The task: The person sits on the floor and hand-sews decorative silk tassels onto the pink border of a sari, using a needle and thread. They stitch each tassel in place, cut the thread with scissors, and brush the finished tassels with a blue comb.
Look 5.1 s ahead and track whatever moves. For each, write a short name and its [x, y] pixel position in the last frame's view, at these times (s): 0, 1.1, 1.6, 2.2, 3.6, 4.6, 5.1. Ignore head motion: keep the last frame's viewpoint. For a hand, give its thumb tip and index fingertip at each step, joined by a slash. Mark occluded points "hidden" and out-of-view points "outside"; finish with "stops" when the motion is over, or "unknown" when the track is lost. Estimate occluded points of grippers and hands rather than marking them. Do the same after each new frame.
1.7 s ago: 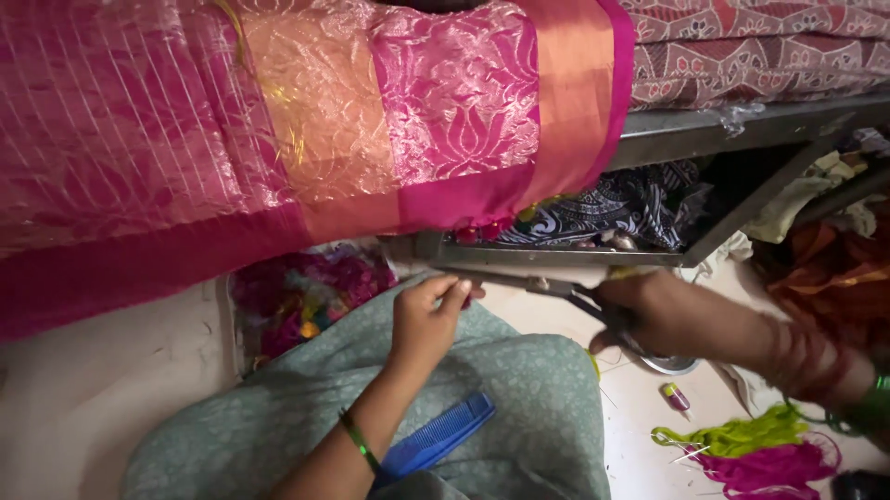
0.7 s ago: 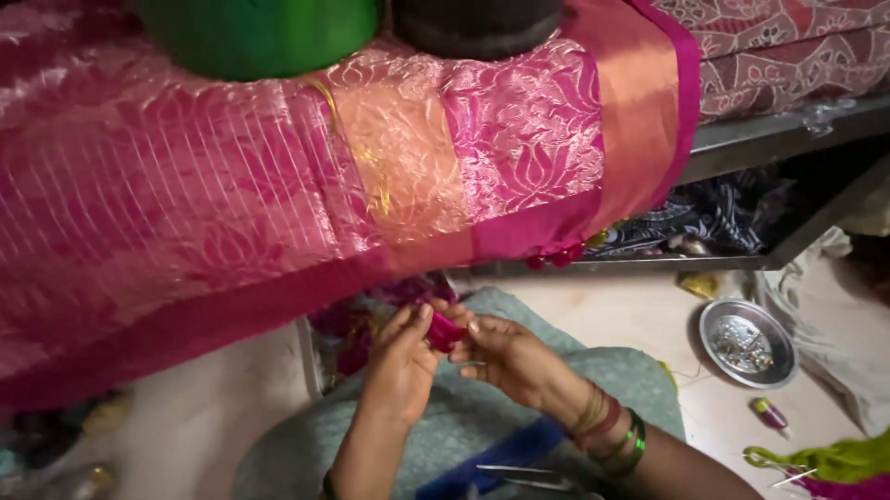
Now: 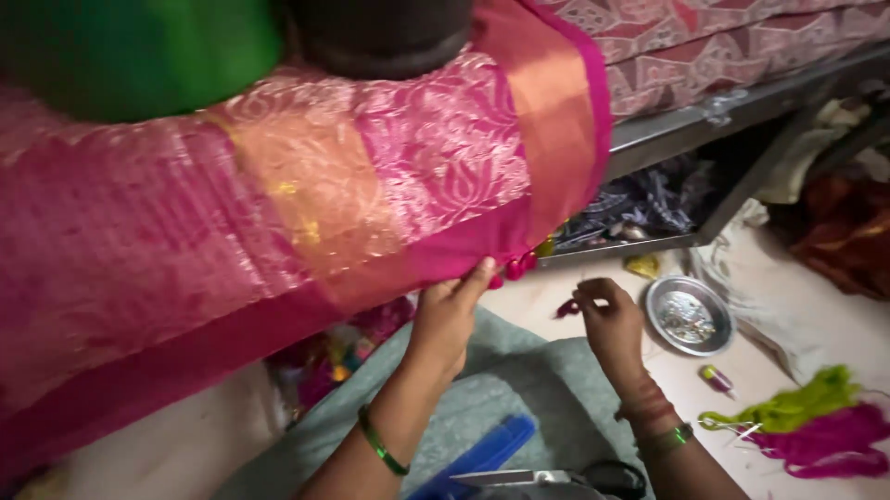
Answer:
pink silk thread tassel: [567, 308] [483, 342] [623, 322] [592, 395] stops
lime green silk tassel: [601, 347] [601, 347] [601, 347] [601, 347] [585, 360] [499, 308] [529, 275]
left hand: [488, 263]/[496, 254] [506, 356]/[489, 297] [437, 403]/[426, 402] [433, 423]/[429, 417] [468, 401]/[460, 381] [485, 297]/[485, 287] [493, 292]/[497, 283]
right hand: [581, 296]/[581, 285] [498, 335]/[491, 324] [665, 329]/[673, 323] [629, 352]/[635, 345] [626, 324]/[622, 323] [515, 293]/[504, 299] [503, 286]/[507, 271]

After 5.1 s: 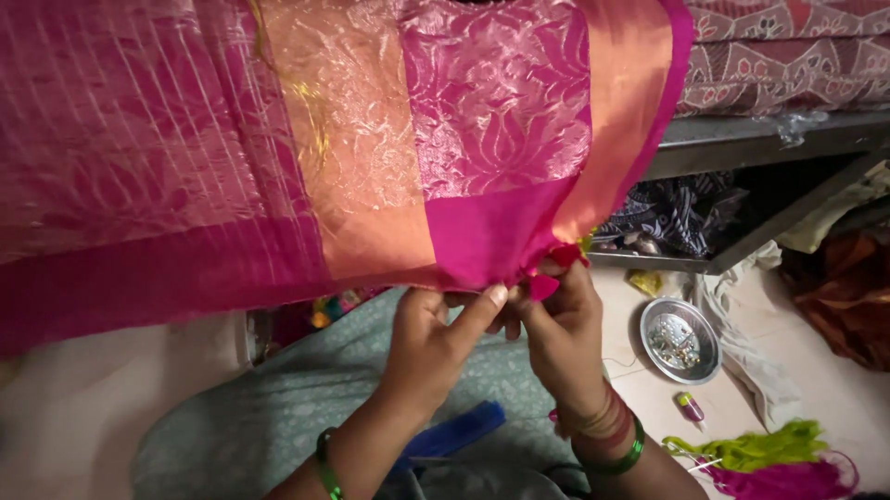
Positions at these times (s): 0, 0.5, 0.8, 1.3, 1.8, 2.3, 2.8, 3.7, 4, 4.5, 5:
blue comb: [448, 435] [448, 435] [448, 435] [448, 435] [448, 435] [448, 435] [448, 435] [448, 435] [448, 435] [448, 435] [412, 455]
lime green silk tassel: [544, 287] [606, 251] [513, 303] [513, 305] [503, 301] [508, 285] [518, 275] [512, 291] [487, 273] [490, 261] [487, 263]
left hand: [501, 298]/[506, 289] [524, 292]/[533, 288] [504, 276]/[518, 280] [511, 275]/[536, 284] [496, 278]/[521, 289] [502, 267]/[529, 272] [497, 298]/[488, 269] [507, 286]/[512, 279] [483, 268]/[504, 271] [466, 272]/[463, 247] [494, 250]/[494, 233]
right hand: [512, 291]/[520, 275] [603, 287]/[614, 263] [541, 293]/[550, 277] [580, 254]/[588, 256] [538, 281]/[546, 274] [559, 248]/[569, 249] [576, 252]/[584, 253] [567, 342]/[562, 326] [565, 331]/[533, 320] [497, 272]/[481, 276] [461, 449]/[442, 433]

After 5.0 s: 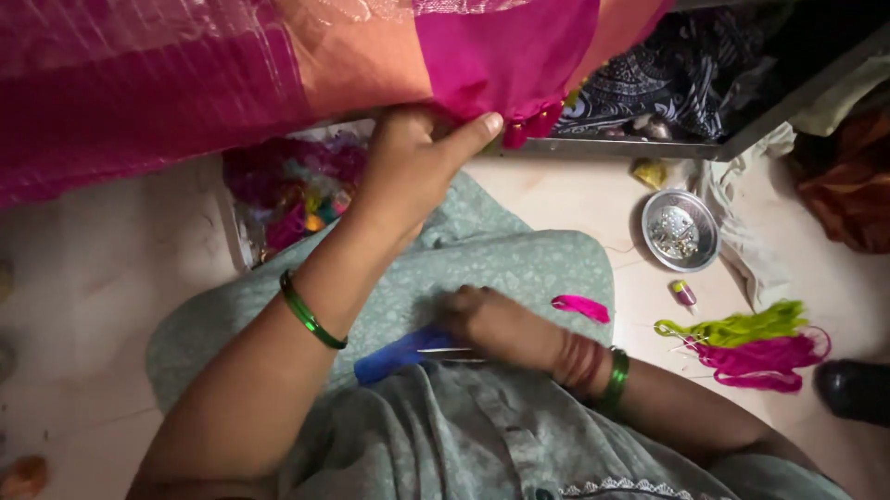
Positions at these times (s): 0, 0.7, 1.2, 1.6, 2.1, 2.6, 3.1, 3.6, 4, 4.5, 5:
blue comb: [410, 351] [442, 341] [596, 195] [622, 151] [440, 367] [432, 337] stops
lime green silk tassel: [488, 148] [482, 152] [478, 153] [487, 154] [500, 154] [478, 157] [509, 165] [508, 163] [507, 161] [501, 167] [503, 170]
sewing needle: hidden [470, 186] hidden hidden hidden hidden hidden hidden hidden [504, 196] [505, 213]
left hand: [498, 122]/[497, 104] [497, 122]/[504, 118] [497, 126]/[508, 145] [497, 131]/[501, 154] [498, 132]/[507, 140] [494, 169]/[496, 156] [507, 145]/[517, 142] [514, 147]/[518, 143] [504, 143]/[514, 144] [485, 145]/[494, 146] [492, 153]/[501, 169]
right hand: [459, 347]/[440, 333] [480, 357]/[449, 299] [601, 205]/[562, 171] [616, 175]/[573, 145] [515, 351]/[467, 336] [496, 125]/[485, 136] [543, 161]/[556, 135] outside [528, 207]/[520, 202] [889, 208]/[887, 219] [510, 247]/[492, 180]

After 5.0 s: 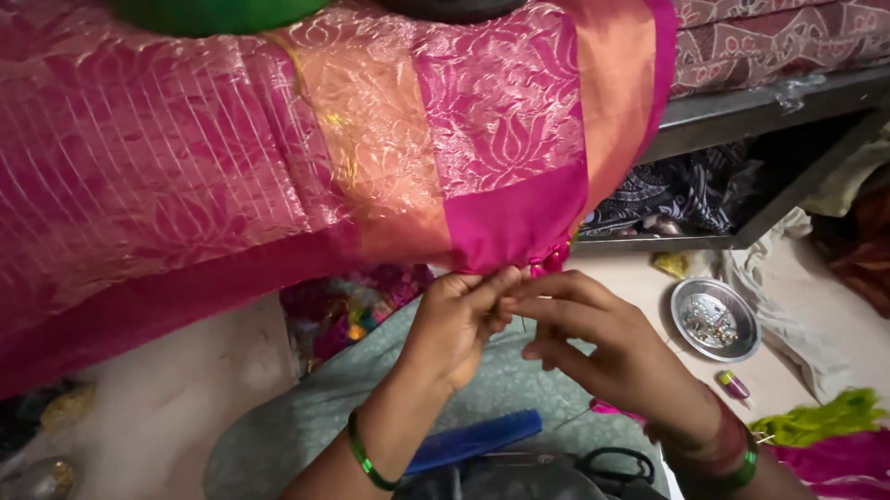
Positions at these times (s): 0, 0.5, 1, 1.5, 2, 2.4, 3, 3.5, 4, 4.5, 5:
lime green silk tassel: [518, 288] [520, 291] [524, 290] hidden hidden hidden hidden [502, 274] [508, 271] [514, 266] [506, 266]
sewing needle: [523, 324] [521, 310] [505, 319] [491, 326] hidden hidden hidden hidden hidden hidden hidden
left hand: [507, 274]/[515, 287] [508, 272]/[521, 280] [514, 271]/[524, 279] [519, 294]/[518, 294] [462, 267]/[471, 260] [494, 284]/[500, 282] [490, 275]/[492, 271] [495, 284]/[495, 277] [499, 277]/[501, 263] [510, 280]/[505, 271] [512, 285]/[495, 278]
right hand: [529, 357]/[507, 304] [533, 326]/[532, 299] [526, 335]/[530, 304] [544, 259]/[525, 248] [475, 249]/[468, 236] [499, 285]/[495, 265] [491, 268]/[475, 252] [539, 284]/[532, 268] [504, 263]/[505, 254] [529, 266]/[524, 266] [522, 266]/[513, 271]

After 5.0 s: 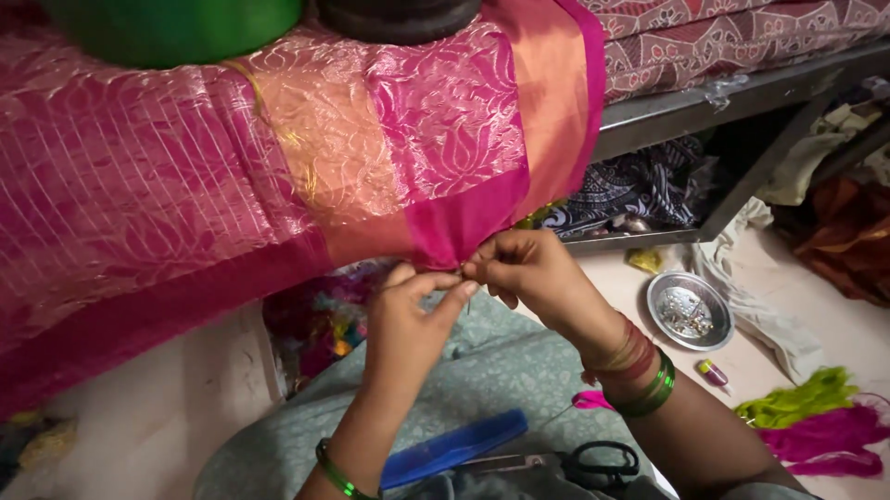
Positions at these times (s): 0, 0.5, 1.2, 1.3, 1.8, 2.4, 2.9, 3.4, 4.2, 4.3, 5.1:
left hand: [470, 287]/[454, 282] [472, 285]/[466, 282] [462, 281]/[458, 283] [458, 283]/[451, 287] [471, 305]/[470, 301] [454, 276]/[466, 245] [446, 265]/[441, 269] [473, 289]/[467, 277] [459, 287]/[451, 283] [467, 292]/[461, 286] [472, 299]/[467, 299]
right hand: [477, 269]/[470, 274] [476, 269]/[480, 268] [481, 290]/[461, 270] [479, 283]/[459, 262] [480, 254]/[479, 248] [491, 286]/[491, 275] [503, 279]/[478, 273] [495, 278]/[488, 267] [483, 291]/[472, 271] [487, 298]/[480, 279] [487, 341]/[481, 333]

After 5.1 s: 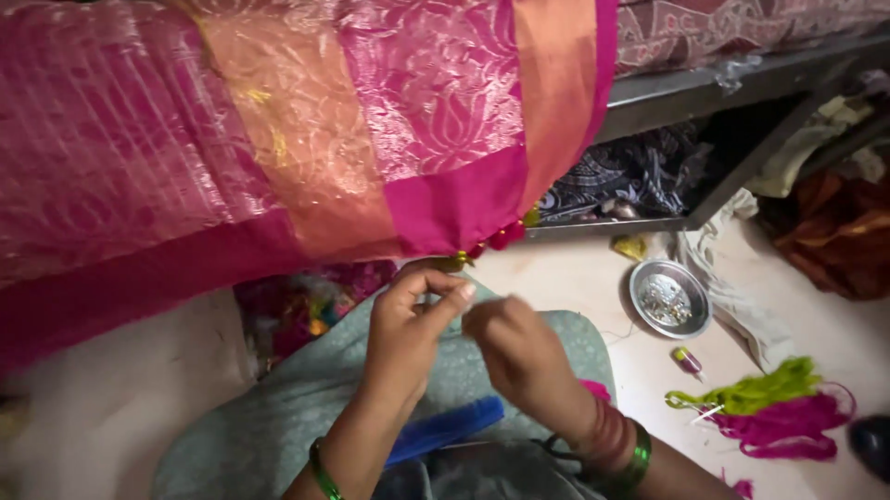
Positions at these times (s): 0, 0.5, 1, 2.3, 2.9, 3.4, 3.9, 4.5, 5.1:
black-handled scissors: [535, 447] [529, 471] [605, 441] [593, 291] [590, 275] [548, 425] [559, 484] stops
lime green silk tassel: [456, 261] [448, 234] [432, 254] [445, 253] [445, 253] [445, 253] [462, 248] [475, 257] [458, 242]
gold thread strand: hidden hidden hidden [439, 276] [435, 311] hidden hidden hidden hidden
left hand: [468, 292]/[463, 292] [444, 248]/[437, 245] [422, 265]/[419, 268] [433, 301]/[438, 301] [433, 315]/[437, 311] [370, 338]/[374, 328] [459, 241]/[444, 214] [474, 261]/[480, 257] [457, 263]/[437, 242]
right hand: [482, 336]/[476, 329] outside/[594, 481] [632, 485]/[631, 484] [636, 340]/[659, 290] [664, 308]/[673, 288] [608, 456]/[580, 431] [575, 475]/[558, 439] [481, 305]/[466, 307] [643, 324]/[639, 326]

